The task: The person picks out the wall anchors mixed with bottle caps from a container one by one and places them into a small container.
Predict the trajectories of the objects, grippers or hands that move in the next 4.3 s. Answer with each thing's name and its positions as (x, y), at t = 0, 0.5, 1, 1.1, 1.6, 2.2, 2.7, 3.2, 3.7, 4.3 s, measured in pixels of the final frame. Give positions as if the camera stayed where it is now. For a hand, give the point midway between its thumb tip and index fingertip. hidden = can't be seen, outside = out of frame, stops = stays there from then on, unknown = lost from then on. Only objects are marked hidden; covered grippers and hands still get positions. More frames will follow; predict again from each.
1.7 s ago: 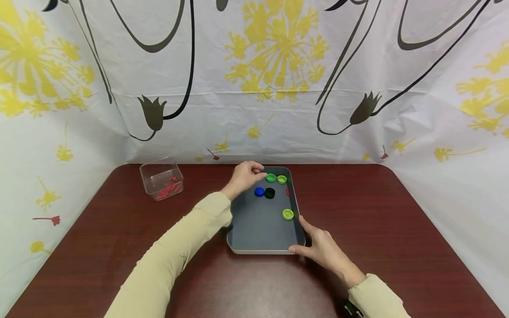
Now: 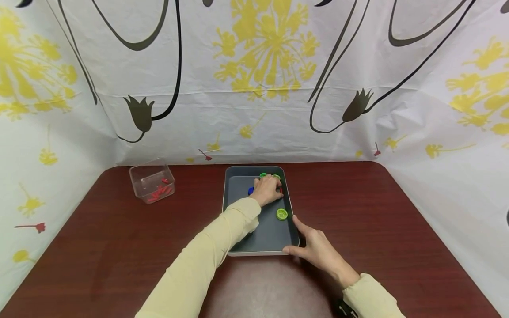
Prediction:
red plastic wall anchor: (282, 189) (281, 190) (281, 190) (281, 190) (278, 188) (271, 184) (263, 181) (239, 177) (190, 175) (159, 179)
left hand: (287, 190) (286, 191) (286, 192) (286, 192) (283, 189) (279, 186) (272, 183) (247, 179) (197, 176) (166, 179)

